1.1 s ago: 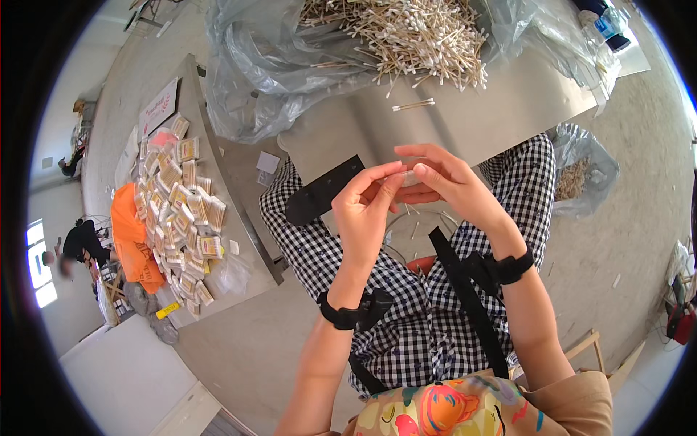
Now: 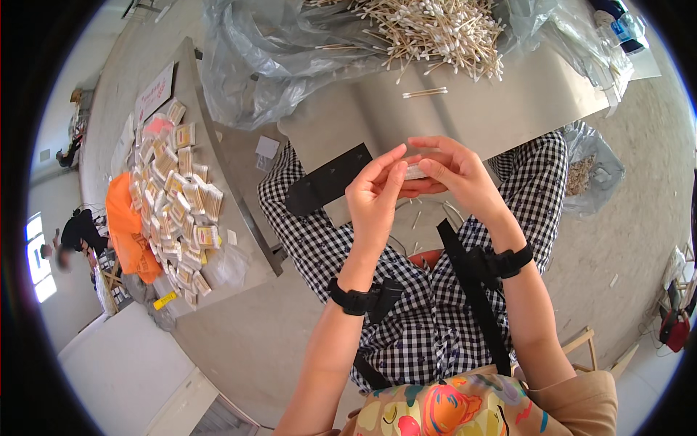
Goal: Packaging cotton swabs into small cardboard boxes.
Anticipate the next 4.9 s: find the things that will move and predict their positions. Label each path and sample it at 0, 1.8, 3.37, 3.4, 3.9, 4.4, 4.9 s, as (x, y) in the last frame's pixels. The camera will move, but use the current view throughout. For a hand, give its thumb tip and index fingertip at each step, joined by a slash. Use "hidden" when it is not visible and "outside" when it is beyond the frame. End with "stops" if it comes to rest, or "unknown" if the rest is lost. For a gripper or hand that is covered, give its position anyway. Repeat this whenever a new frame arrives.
left hand: (402, 164)/(405, 148) (409, 203)/(390, 187) (405, 178)/(400, 169) (404, 178)/(397, 168) (393, 174)/(391, 156) (399, 179)/(393, 158) (397, 171)/(399, 161)
right hand: (422, 162)/(411, 144) (423, 199)/(425, 152) (415, 172)/(425, 169) (415, 170)/(426, 168) (418, 164)/(426, 159) (413, 173)/(407, 163) (419, 165)/(415, 159)

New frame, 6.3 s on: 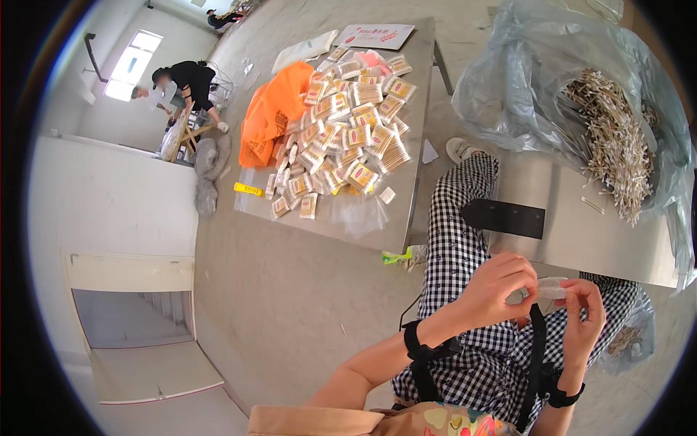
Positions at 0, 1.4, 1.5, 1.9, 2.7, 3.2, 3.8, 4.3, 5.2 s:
small empty clear plastic bag: hidden (361, 219) (363, 221) (359, 208) (536, 276) (529, 301) (534, 304) (516, 294) (447, 216)
left hand: (526, 300)/(528, 293) (377, 229)/(362, 216) (380, 230)/(366, 217) (360, 217)/(356, 218) (531, 297)/(535, 298) (526, 300)/(522, 302) (535, 319)/(528, 319) (510, 325)/(500, 322) (447, 223)/(445, 205)
right hand: (571, 291)/(569, 294) (566, 276)/(572, 254) (566, 278)/(573, 256) (564, 276)/(571, 253) (542, 301)/(545, 287) (523, 315)/(531, 294) (548, 297)/(549, 297) (533, 305)/(539, 298) (531, 303)/(539, 292)

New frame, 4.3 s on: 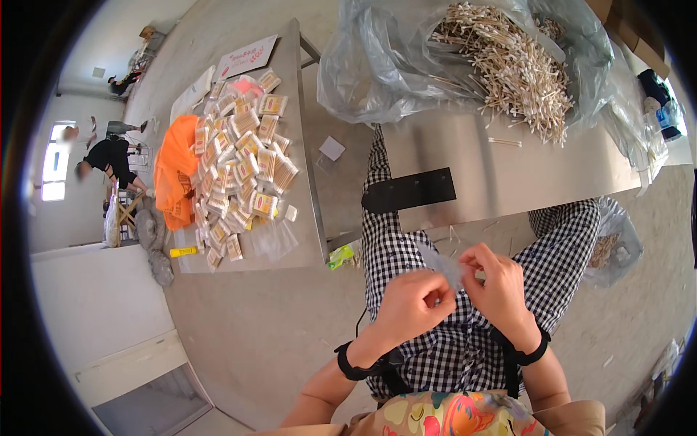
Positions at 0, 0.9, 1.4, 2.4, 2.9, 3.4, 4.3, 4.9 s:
small empty clear plastic bag: (442, 266) (356, 208) (376, 199) stops
bunch of wooden cotton swabs: hidden hidden hidden (537, 127) (533, 146) (509, 154) (501, 159) (504, 164)
left hand: (451, 296)/(438, 298) (361, 215)/(352, 198) (378, 217)/(374, 173) (446, 225)/(430, 168) (481, 194)/(484, 162) (474, 199)/(474, 165) (484, 177)/(484, 140) (497, 187)/(500, 148)
right hand: (470, 267)/(472, 259) (467, 266)/(471, 252) (473, 262)/(477, 247) (523, 169)/(524, 150) (517, 179)/(527, 151) (502, 199)/(501, 179) (526, 173)/(526, 168) (515, 178)/(513, 139)

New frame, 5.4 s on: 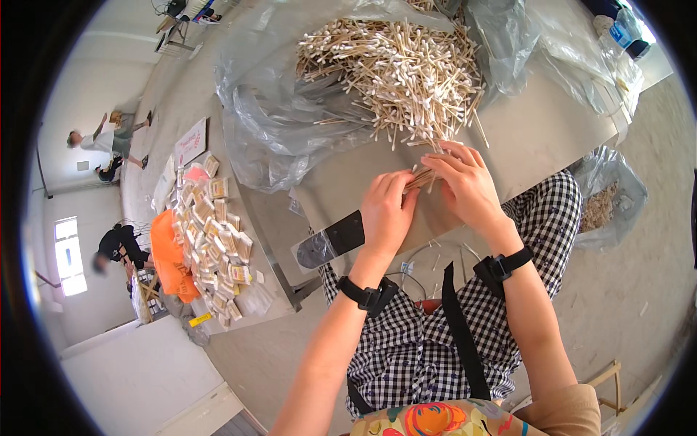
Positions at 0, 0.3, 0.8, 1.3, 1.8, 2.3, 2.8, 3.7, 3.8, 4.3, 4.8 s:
bunch of wooden cotton swabs: (420, 179) (418, 177) (407, 187) (415, 195) (418, 195) (410, 201) (396, 208) (400, 193) (397, 194) (404, 203) (404, 179)
left hand: (415, 191)/(411, 178) (414, 192)/(413, 184) (393, 201)/(391, 195) (409, 212)/(407, 205) (431, 211)/(409, 179) (425, 213)/(400, 176) (391, 219)/(360, 181) (388, 209)/(385, 203) (384, 209)/(381, 204) (400, 218)/(394, 202) (437, 196)/(393, 159)
right hand: (447, 182)/(428, 161) (444, 181)/(426, 162) (444, 176)/(440, 172) (433, 183)/(426, 176) (434, 190)/(422, 179) (450, 174)/(436, 153) (422, 213)/(409, 180) (430, 188)/(428, 185) (436, 183)/(434, 181) (425, 194)/(411, 190) (446, 166)/(438, 160)

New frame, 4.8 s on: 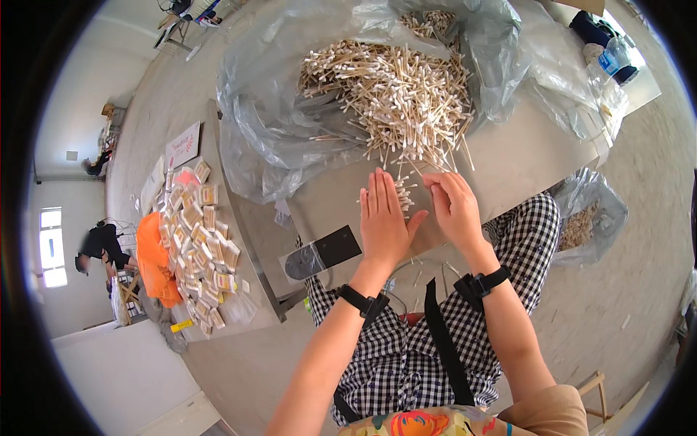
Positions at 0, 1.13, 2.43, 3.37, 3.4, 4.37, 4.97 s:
bunch of wooden cotton swabs: (394, 196) (393, 198) (396, 206) (387, 210) stops
left hand: (424, 214)/(385, 176) (419, 212)/(382, 177) (420, 221)/(380, 191) (321, 317)/(314, 306) (323, 317)/(316, 306) (323, 314)/(319, 313) (331, 350)/(334, 347)
right hand: (435, 186)/(428, 179) (427, 192)/(421, 184) (419, 189)/(417, 183) stops

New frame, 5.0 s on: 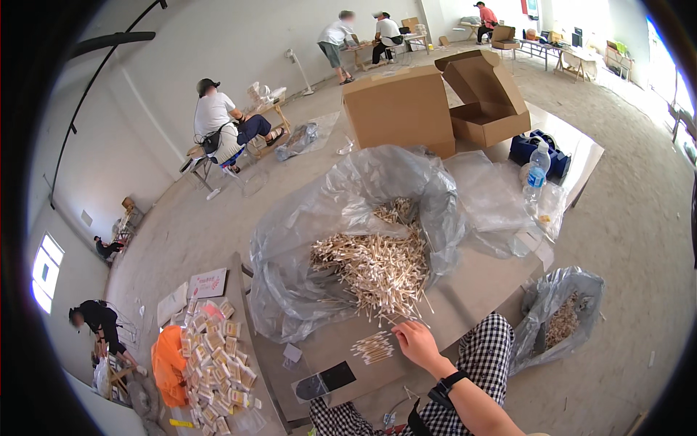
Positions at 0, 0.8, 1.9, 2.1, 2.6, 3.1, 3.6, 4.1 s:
left hand: outside outside (397, 375)/(368, 350) (394, 372)/(364, 348) (400, 367)/(367, 343) (409, 371)/(376, 348) (401, 361)/(366, 335) (400, 368)/(367, 339)

